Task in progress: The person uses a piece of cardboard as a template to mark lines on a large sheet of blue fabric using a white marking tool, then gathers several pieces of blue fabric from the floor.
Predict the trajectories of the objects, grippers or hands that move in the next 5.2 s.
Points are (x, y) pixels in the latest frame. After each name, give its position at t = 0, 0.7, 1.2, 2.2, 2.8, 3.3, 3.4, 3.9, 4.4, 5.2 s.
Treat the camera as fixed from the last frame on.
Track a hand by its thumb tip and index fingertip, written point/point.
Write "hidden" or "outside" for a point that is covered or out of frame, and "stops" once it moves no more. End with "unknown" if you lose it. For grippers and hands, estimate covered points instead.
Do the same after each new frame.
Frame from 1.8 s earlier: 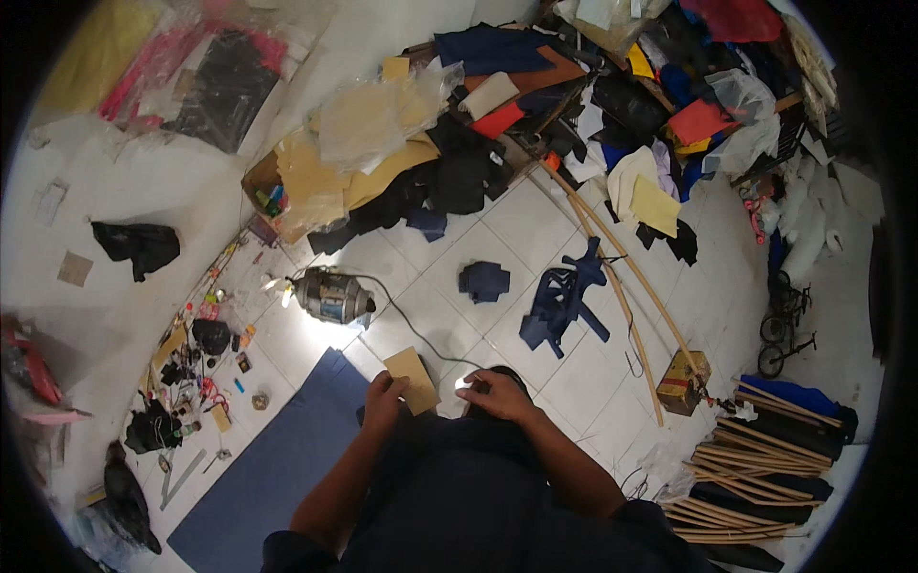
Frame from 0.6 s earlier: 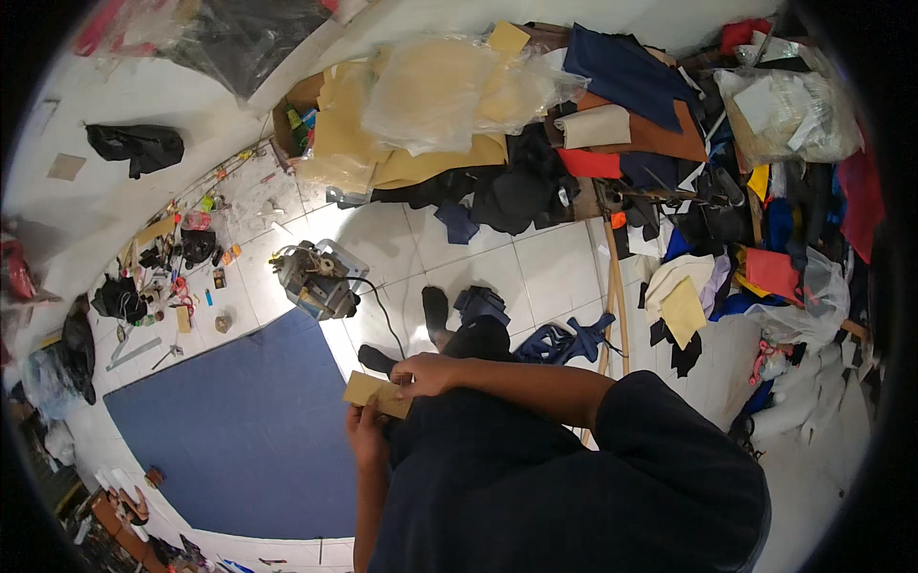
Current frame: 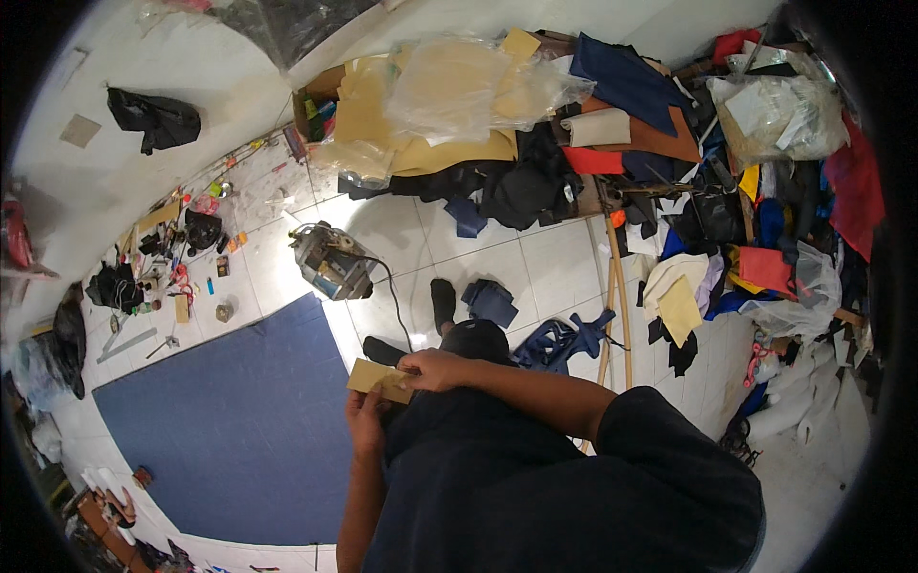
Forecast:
tan cardboard template: (380, 381) (402, 415) (443, 424) (447, 431) (447, 416) (448, 417) (448, 419) (456, 420) (453, 410) (455, 420)
thin white marking tool: (406, 375) (471, 296) (476, 242) (477, 236) (499, 233) (492, 229) (477, 225) (469, 212) (469, 210) (476, 218)
left hand: (376, 387)/(375, 379) (398, 415)/(399, 418) (440, 426)/(433, 425) (441, 429)/(439, 432) (443, 416)/(441, 416) (444, 417)/(441, 417) (445, 418)/(442, 421) (450, 420)/(444, 419) (449, 410)/(443, 411) (450, 422)/(444, 422)
right hand: (401, 389)/(403, 376) (460, 302)/(468, 303) (464, 239)/(475, 246) (477, 236)/(477, 229) (489, 229)/(491, 231) (480, 232)/(496, 226) (467, 232)/(482, 217) (462, 226)/(475, 200) (461, 226)/(474, 194) (460, 231)/(478, 212)

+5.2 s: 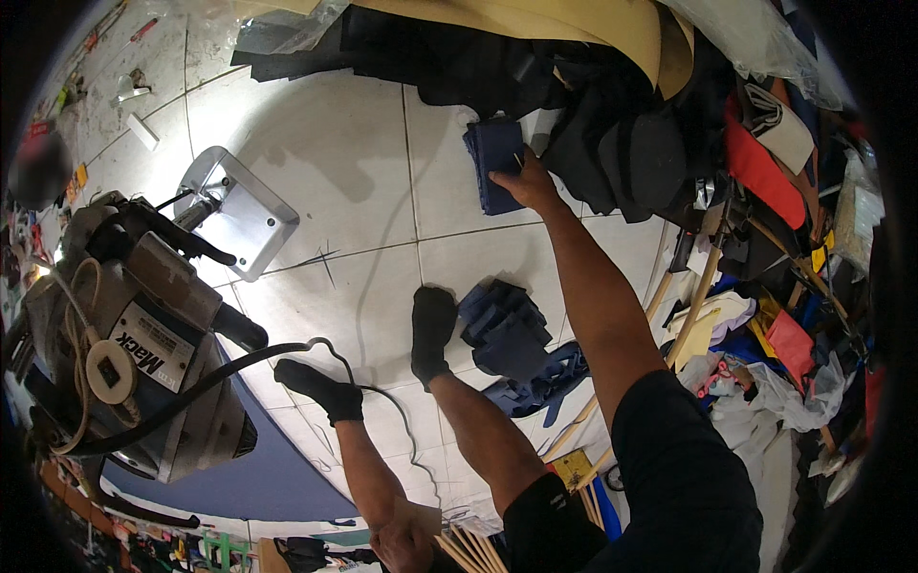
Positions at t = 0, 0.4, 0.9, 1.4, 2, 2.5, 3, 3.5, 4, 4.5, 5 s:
tan cardboard template: (422, 519) (422, 518) (422, 517) (424, 517) (419, 512) (420, 519) (423, 521) (425, 501) (401, 498) (328, 524) (332, 508)
stack of rectangular blue fabric pieces: (496, 163) (492, 174) (464, 180) (463, 165) (464, 162) (467, 158) (463, 127) (480, 124) stops
thin white marking tool: (518, 159) (509, 155) (499, 151) (488, 146) hidden hidden hidden hidden hidden (344, 538) (363, 566)
left hand: (415, 524)/(404, 516) (416, 523)/(407, 515) (416, 523)/(407, 511) (421, 521)/(410, 513) (410, 519)/(402, 521) (415, 524)/(409, 523) (421, 525)/(410, 521) (422, 517)/(418, 516) (388, 521)/(383, 516) (312, 566)/(318, 553) (300, 544)/(309, 539)
right hand: (483, 178)/(522, 145) (472, 183)/(495, 157) (452, 191)/(468, 162) (454, 181)/(487, 140) (483, 206)/(509, 205) (471, 171)/(483, 192) (486, 129)/(524, 116) (509, 147)/(529, 123) (552, 390)/(553, 381) (336, 558)/(342, 529) outside/(359, 556)

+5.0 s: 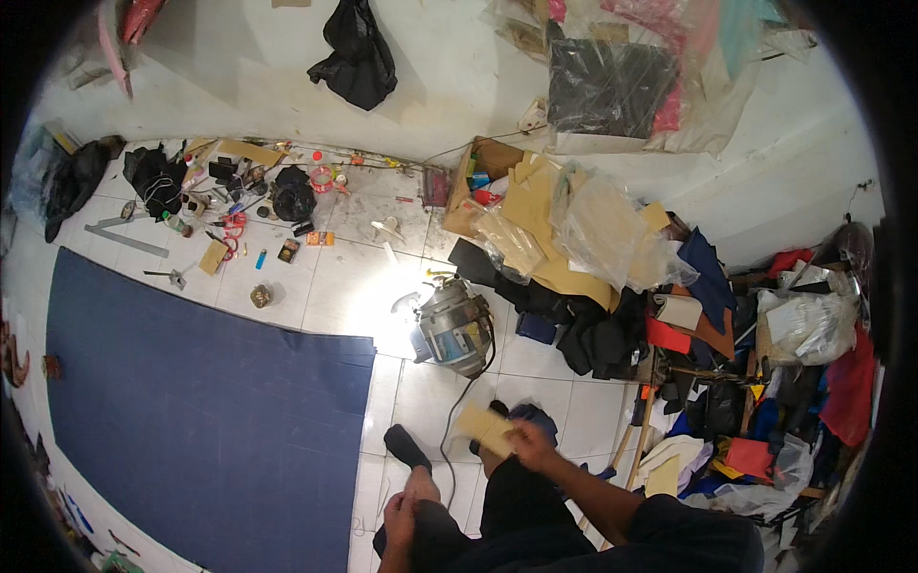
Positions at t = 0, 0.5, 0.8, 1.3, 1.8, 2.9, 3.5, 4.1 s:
tan cardboard template: (486, 428) (540, 288) (510, 264) (590, 287) (607, 262) (595, 238) stops
thin white marking tool: (512, 433) (563, 298) (535, 267) (607, 297) hidden hidden hidden (543, 405)
left hand: (416, 495)/(419, 497) (421, 484)/(409, 488) (469, 466)/(436, 469) (446, 470)/(435, 479) (450, 482)/(440, 489) (480, 481)/(481, 492) (467, 476)/(472, 486) (376, 544)/(377, 546)
right hand: (511, 436)/(508, 433) (555, 301)/(555, 300) (527, 267)/(531, 274) (598, 289)/(595, 288) (625, 249)/(623, 251) (594, 124)/(591, 124) (588, 143)/(595, 140) (531, 407)/(534, 404)

